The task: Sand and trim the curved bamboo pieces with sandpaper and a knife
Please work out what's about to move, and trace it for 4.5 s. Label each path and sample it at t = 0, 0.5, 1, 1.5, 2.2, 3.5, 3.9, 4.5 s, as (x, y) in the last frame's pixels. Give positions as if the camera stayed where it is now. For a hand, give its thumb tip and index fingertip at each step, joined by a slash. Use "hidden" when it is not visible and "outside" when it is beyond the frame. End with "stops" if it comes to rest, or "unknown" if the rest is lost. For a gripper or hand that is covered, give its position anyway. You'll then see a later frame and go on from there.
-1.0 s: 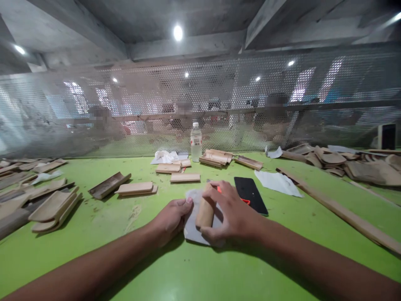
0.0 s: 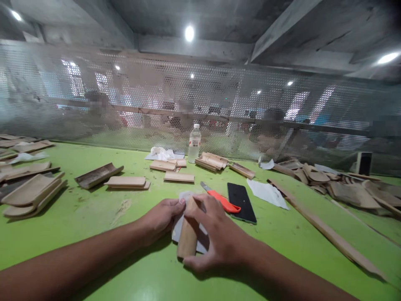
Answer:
curved bamboo piece: (189, 232) (193, 217) (196, 215) (190, 228) (201, 207) (208, 200) (210, 197) (201, 203)
left hand: (188, 201)/(193, 209) (187, 201)/(194, 208) (188, 202)/(195, 210) (190, 203)/(196, 210) (191, 203)/(195, 212) (187, 199)/(198, 201) (188, 199)/(199, 196) (188, 202)/(198, 200)
right hand: (191, 258)/(185, 210) (190, 250)/(187, 206) (193, 252)/(188, 207) (191, 256)/(187, 208) (194, 237)/(195, 201) (227, 183)/(192, 199) (233, 182)/(196, 194) (215, 189)/(197, 192)

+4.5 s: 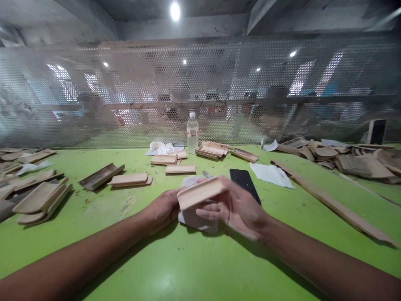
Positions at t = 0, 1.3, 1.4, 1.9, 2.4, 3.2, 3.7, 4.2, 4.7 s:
curved bamboo piece: (202, 193) (207, 219) (207, 224) (212, 235) (219, 227) (212, 203) (214, 209) (209, 199) (213, 207)
sandpaper sheet: (195, 213) (193, 218) (193, 217) (206, 192) (198, 187) (188, 189) (194, 192) (186, 183) (193, 188)
left hand: (190, 194)/(200, 190) (201, 203)/(195, 221) (201, 203)/(192, 220) (190, 198)/(200, 197) (190, 199)/(204, 195) (188, 211)/(201, 199) (179, 206)/(202, 197) (177, 203)/(197, 194) (183, 204)/(203, 192)
right hand: (214, 178)/(198, 183) (204, 206)/(210, 218) (203, 209)/(209, 220) (205, 215)/(211, 224) (203, 205)/(200, 209) (209, 189)/(206, 198) (205, 188)/(205, 200) (205, 189)/(203, 197) (205, 187)/(207, 198)

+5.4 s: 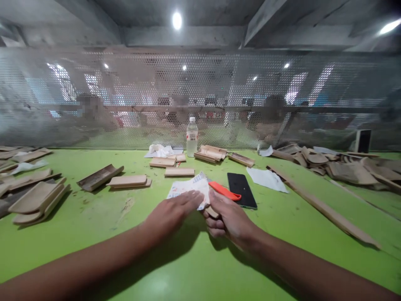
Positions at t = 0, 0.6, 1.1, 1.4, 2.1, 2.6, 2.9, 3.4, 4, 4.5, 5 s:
curved bamboo piece: (211, 207) (203, 188) (203, 193) (201, 197) (201, 193) (191, 201) (193, 213) (195, 220) (194, 211) (197, 213) (198, 214)
sandpaper sheet: (191, 190) (179, 189) (179, 204) (176, 213) (181, 216) (175, 216) (175, 223) (175, 230) (180, 217) (183, 220) (184, 220)
left hand: (181, 208)/(199, 196) (178, 174)/(183, 176) (188, 182)/(186, 186) (186, 179)/(178, 194) (184, 179)/(183, 192) (188, 185)/(187, 188) (192, 194)/(190, 197) (196, 202)/(190, 203) (191, 195)/(187, 200) (194, 203)/(189, 205) (192, 206)/(192, 207)
right hand: (204, 189)/(202, 198) (207, 189)/(199, 179) (200, 198)/(193, 197) (199, 201)/(192, 192) (212, 202)/(196, 184) (201, 232)/(190, 186) (194, 258)/(198, 178) (196, 265)/(192, 184) (194, 254)/(201, 180) (198, 222)/(197, 192) (201, 218)/(197, 200)

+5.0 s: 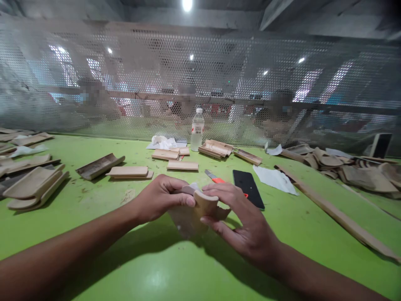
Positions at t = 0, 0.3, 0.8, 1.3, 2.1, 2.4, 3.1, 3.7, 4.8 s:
curved bamboo piece: (204, 212) (201, 212) (199, 213) (218, 191) (203, 205) (202, 208) (203, 214) (204, 200) (220, 192)
sandpaper sheet: (188, 217) (185, 211) (184, 219) (177, 202) (186, 167) (192, 191) (204, 192) (191, 189) (198, 188)
left hand: (197, 203)/(197, 204) (201, 197)/(194, 203) (199, 185)/(194, 192) (185, 169)/(179, 181) (180, 168)/(183, 172) (205, 201)/(196, 209) (207, 198)/(199, 208) (198, 183)/(193, 191) (200, 202)/(192, 211)
right hand: (207, 218)/(204, 198) (210, 206)/(208, 180) (198, 257)/(200, 176) (236, 193)/(201, 182) (227, 180)/(187, 214) (223, 187)/(187, 228) (210, 206)/(185, 231) (203, 202)/(195, 212) (211, 193)/(219, 222)

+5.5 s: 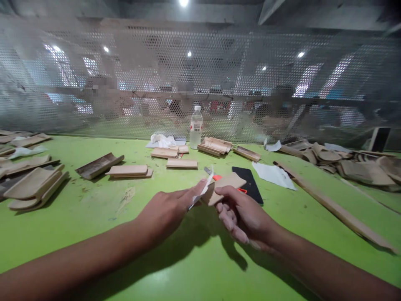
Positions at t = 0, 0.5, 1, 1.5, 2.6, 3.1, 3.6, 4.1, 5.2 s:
curved bamboo piece: (224, 187) (224, 188) (225, 188) (227, 186) (224, 180) (209, 187) (201, 202) (204, 201) (199, 198)
sandpaper sheet: (202, 190) (201, 190) (200, 190) (207, 195) (195, 200) (190, 202) (184, 189) (189, 179) (191, 187)
left hand: (179, 202)/(209, 179) (187, 203)/(208, 178) (187, 205)/(207, 176) (189, 208)/(214, 186) (199, 188)/(201, 197) (196, 189)/(192, 188) (183, 167)/(186, 181) (193, 180)/(187, 201) (187, 176)/(195, 192)
right hand: (214, 191)/(217, 213) (213, 191)/(216, 210) (213, 193)/(217, 211) (213, 191)/(217, 210) (215, 184)/(213, 201) (225, 171)/(222, 185) (199, 218)/(196, 222) (202, 210)/(201, 225) (207, 214)/(205, 204)

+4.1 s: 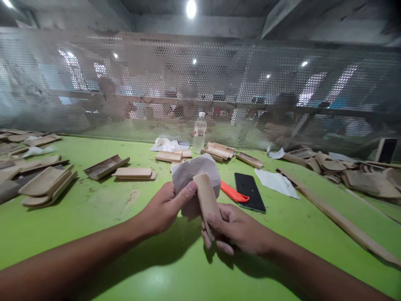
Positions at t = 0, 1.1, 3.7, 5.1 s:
curved bamboo piece: (208, 205) (203, 203) (208, 212) (212, 216)
sandpaper sheet: (194, 183) (195, 191) (180, 188) (189, 194)
left hand: (198, 184)/(191, 205) (192, 180)/(199, 197) (197, 200)/(201, 205) (196, 213)/(190, 190)
right hand: (206, 214)/(204, 229) (209, 219)/(208, 209) (203, 218)/(209, 243) (209, 216)/(206, 248)

